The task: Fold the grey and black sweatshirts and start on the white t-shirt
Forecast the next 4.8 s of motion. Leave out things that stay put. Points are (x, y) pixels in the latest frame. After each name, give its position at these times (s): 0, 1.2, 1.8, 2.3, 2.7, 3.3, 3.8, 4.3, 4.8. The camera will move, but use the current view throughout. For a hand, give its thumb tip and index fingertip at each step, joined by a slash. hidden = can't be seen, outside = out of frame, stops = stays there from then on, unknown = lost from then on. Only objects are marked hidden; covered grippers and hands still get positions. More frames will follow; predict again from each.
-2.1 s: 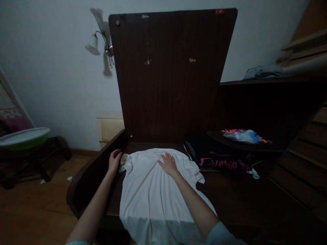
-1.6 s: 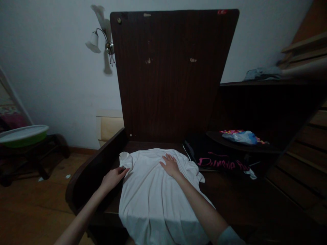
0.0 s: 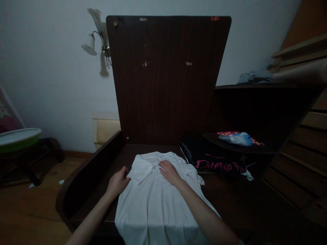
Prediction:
white t-shirt: (160, 197) (161, 196) (160, 197) (161, 197) (161, 197) (154, 197) stops
left hand: (127, 178)/(128, 174) (125, 177)/(124, 177) (123, 179)/(133, 169) (124, 180)/(135, 170) (127, 177)/(135, 170) (114, 170)/(119, 167) (111, 170)/(114, 169) (107, 174)/(110, 176) (110, 182)/(106, 180)
right hand: (161, 168)/(158, 165) (156, 165)/(149, 164) (152, 167)/(151, 169) (153, 168)/(151, 169) (153, 170)/(150, 169) (173, 167)/(169, 161) (176, 164)/(173, 160) (188, 179)/(187, 182) (192, 189)/(197, 192)

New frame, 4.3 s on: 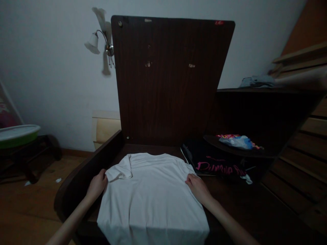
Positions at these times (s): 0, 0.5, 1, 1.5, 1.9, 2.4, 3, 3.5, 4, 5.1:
left hand: (106, 174)/(108, 176) (108, 182)/(105, 180) (111, 188)/(107, 179) (101, 182)/(98, 177) (102, 185)/(100, 181) (112, 183)/(110, 174) (115, 158)/(116, 162) (134, 171)/(136, 174) (114, 188)/(121, 176) (112, 184)/(124, 171)
right hand: (188, 181)/(187, 184) (191, 191)/(197, 195) (193, 191)/(194, 186) (201, 186)/(203, 184) (204, 185)/(209, 183) (197, 191)/(203, 191) (147, 188)/(143, 179) (146, 173)/(145, 168) (146, 178)/(144, 173) (145, 180)/(142, 174)

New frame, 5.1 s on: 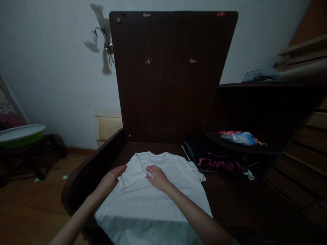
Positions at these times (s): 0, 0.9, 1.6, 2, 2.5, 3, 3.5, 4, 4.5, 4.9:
left hand: (116, 180)/(127, 167) (119, 169)/(121, 166) (118, 172)/(119, 171) (116, 176)/(124, 170) (119, 176)/(128, 168) (120, 175)/(125, 164) (117, 182)/(112, 185) (116, 183)/(113, 181) (113, 181)/(110, 177) (116, 182)/(115, 179)
right hand: (148, 176)/(145, 171) (171, 164)/(172, 158) (141, 167)/(138, 167) (149, 173)/(145, 173) (149, 171)/(147, 173) (155, 174)/(155, 174) (199, 183)/(207, 191) (199, 190)/(200, 190) (203, 186)/(203, 188) (201, 188)/(201, 190)

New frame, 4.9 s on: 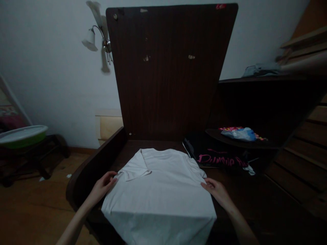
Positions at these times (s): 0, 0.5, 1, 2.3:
left hand: (117, 179)/(117, 176) (118, 178)/(120, 170) (122, 175)/(125, 171) (123, 175)/(128, 171)
right hand: (201, 183)/(201, 185) (202, 182)/(204, 180) (140, 186)/(139, 179) (140, 166)/(140, 166)

